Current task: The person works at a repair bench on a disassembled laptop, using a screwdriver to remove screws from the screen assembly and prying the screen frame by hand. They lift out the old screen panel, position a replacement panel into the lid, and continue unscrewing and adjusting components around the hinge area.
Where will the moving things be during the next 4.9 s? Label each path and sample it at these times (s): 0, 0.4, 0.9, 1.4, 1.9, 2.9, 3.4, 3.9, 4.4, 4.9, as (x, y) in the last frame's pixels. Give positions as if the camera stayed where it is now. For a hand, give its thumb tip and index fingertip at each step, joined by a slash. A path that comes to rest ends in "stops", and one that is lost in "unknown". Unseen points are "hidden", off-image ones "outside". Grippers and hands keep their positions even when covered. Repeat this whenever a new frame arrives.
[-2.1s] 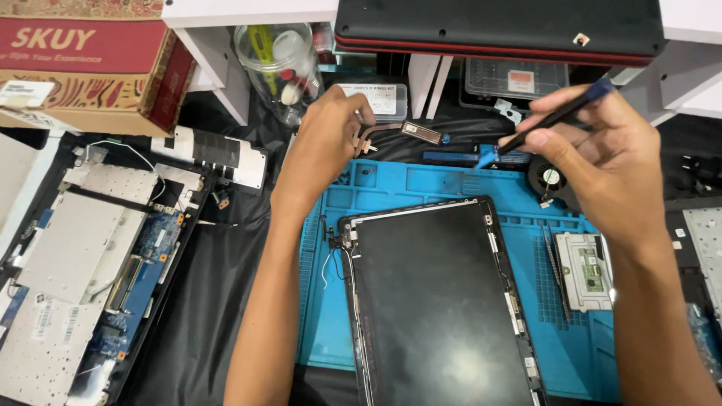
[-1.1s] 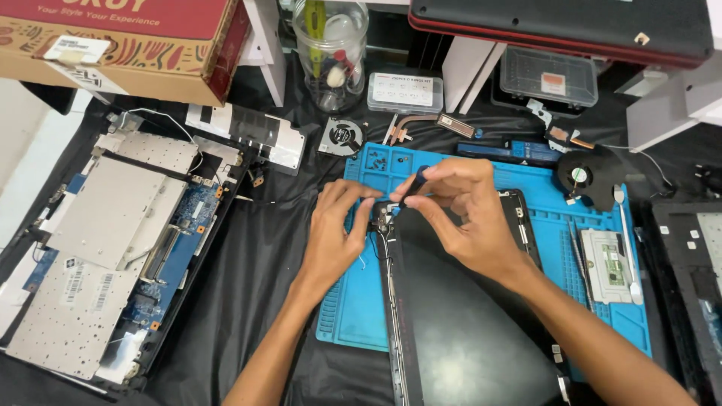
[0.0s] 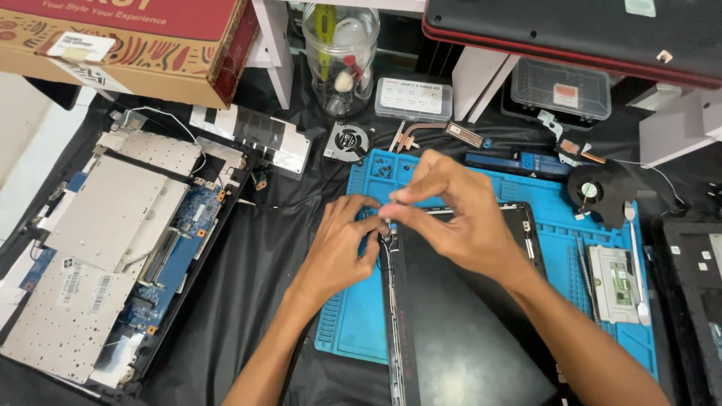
black and blue precision screwdriver: (396, 210) (404, 202) (398, 204) (401, 203) (400, 201) (411, 180) (405, 182) (402, 190) (399, 194) (398, 196)
left hand: (373, 236)/(384, 227) (374, 238)/(384, 231) (374, 239)/(382, 231) (375, 238)/(384, 228) (378, 240)/(385, 226) (375, 213)/(370, 206) (372, 210)/(369, 205) (373, 212)/(370, 206) (373, 214)/(369, 207) (377, 218)/(379, 208)
right hand: (391, 217)/(406, 198) (404, 200)/(418, 180) (404, 215)/(410, 189) (406, 209)/(418, 187) (401, 208)/(408, 181) (417, 175)/(432, 139) (409, 179)/(424, 142) (392, 200)/(424, 171) (388, 202)/(404, 176) (405, 194)/(414, 174)

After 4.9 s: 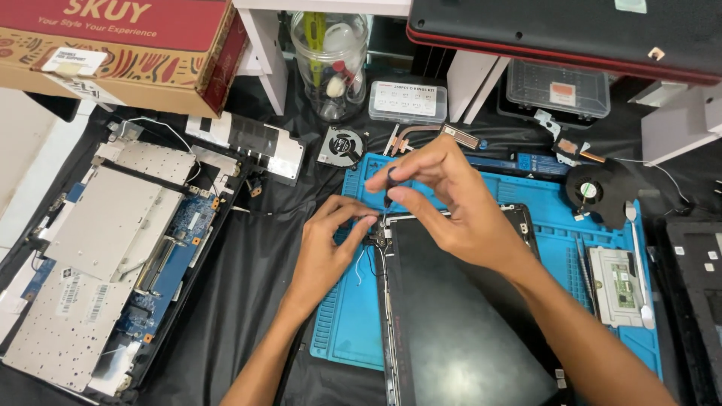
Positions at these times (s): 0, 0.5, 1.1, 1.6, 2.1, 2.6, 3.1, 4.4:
black and blue precision screwdriver: (387, 201) (390, 199) (388, 199) (412, 174) (572, 121) (700, 112) (700, 124) (567, 221)
metal hinge with long thin bracket: (443, 213) (443, 213) (443, 213) (443, 213) (443, 213) (443, 213) (443, 213) (476, 251)
left hand: (371, 223)/(373, 212) (372, 222)/(372, 210) (373, 222)/(374, 208) (375, 223)/(376, 209) (391, 207)/(391, 199) (420, 174)/(427, 167) (421, 182)/(425, 174) (439, 165)/(431, 155)
right hand: (395, 199)/(402, 179) (396, 201)/(402, 181) (398, 196)/(399, 172) (434, 166)/(454, 131) (609, 109)/(684, 64) outside outside (557, 184)/(555, 168)

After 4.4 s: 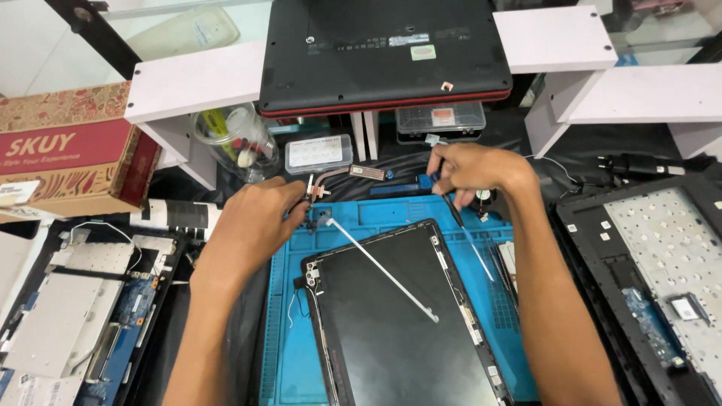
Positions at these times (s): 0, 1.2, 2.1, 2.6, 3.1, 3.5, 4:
metal hinge with long thin bracket: (378, 266) (327, 188) (338, 195) (333, 193) (328, 191) stops
left hand: (302, 203)/(295, 196) (311, 199)/(292, 197) (319, 207)/(328, 195) (321, 202)/(326, 193) (315, 200)/(319, 189) (302, 196)/(304, 192) (319, 201)/(313, 193)
right hand: (436, 190)/(436, 177) (326, 193)/(331, 186) (328, 190)/(336, 187) (328, 190)/(334, 185) (324, 189)/(329, 187) (322, 208)/(320, 186) (321, 197)/(328, 186)

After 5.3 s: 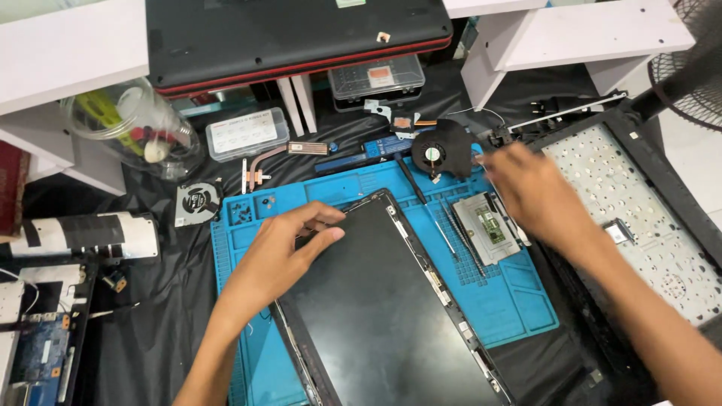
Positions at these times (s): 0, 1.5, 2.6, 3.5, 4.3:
black and blue precision screwdriver: (424, 203) hidden (450, 211) (444, 217) (474, 215)
laptop lid with screen panel: (378, 319) (331, 269) (279, 268) (325, 298) (315, 292)
left hand: (340, 233)/(341, 220) (207, 203)/(209, 190) (141, 332)/(147, 344) (202, 342)/(197, 338) (222, 305)/(212, 280)
right hand: (496, 183)/(479, 162) (484, 219)/(448, 229) (463, 248)/(450, 242) (454, 260)/(446, 254) (450, 262)/(449, 253)

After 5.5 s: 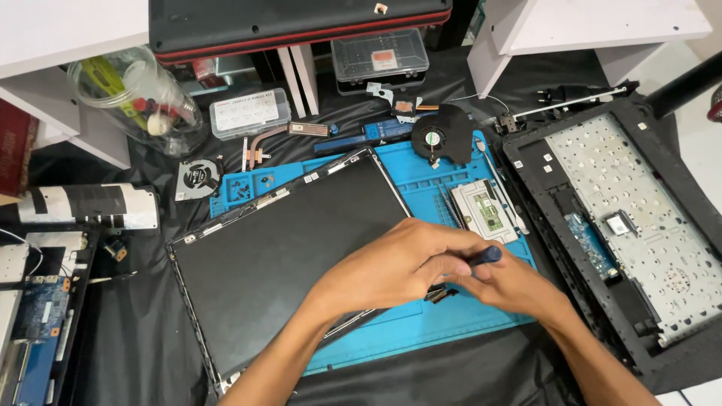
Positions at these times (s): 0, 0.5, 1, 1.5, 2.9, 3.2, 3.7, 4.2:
black and blue precision screwdriver: (465, 262) (472, 265) (464, 258) (460, 260) (510, 218) (514, 218) (495, 220) (493, 224)
left hand: (465, 270)/(495, 248) (446, 262)/(497, 244) (468, 267)/(450, 245) (469, 284)/(476, 251) (417, 263)/(416, 246) (412, 250)/(417, 244) (342, 211)/(339, 212) (250, 182)/(255, 179)
right hand: (449, 280)/(445, 263) (456, 277)/(456, 272) (452, 281)/(453, 265) (453, 279)/(444, 266) (458, 253)/(461, 237) (460, 247)/(469, 228) (447, 250)/(454, 233) (465, 236)/(448, 241)

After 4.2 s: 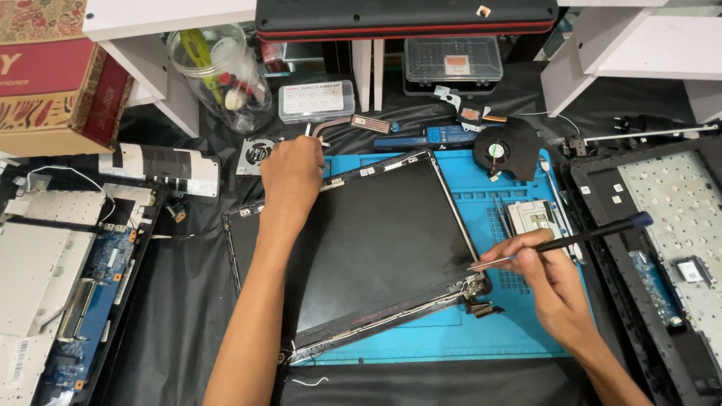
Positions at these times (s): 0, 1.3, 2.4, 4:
black and blue precision screwdriver: (558, 244) (558, 258) (533, 273) (547, 218)
left hand: (310, 165)/(315, 163) (555, 267)/(578, 241) (561, 289)/(531, 258) (460, 261)/(460, 259)
right hand: (525, 251)/(505, 253) (521, 281)/(521, 269) (508, 291)/(512, 271) (518, 268)/(515, 239)

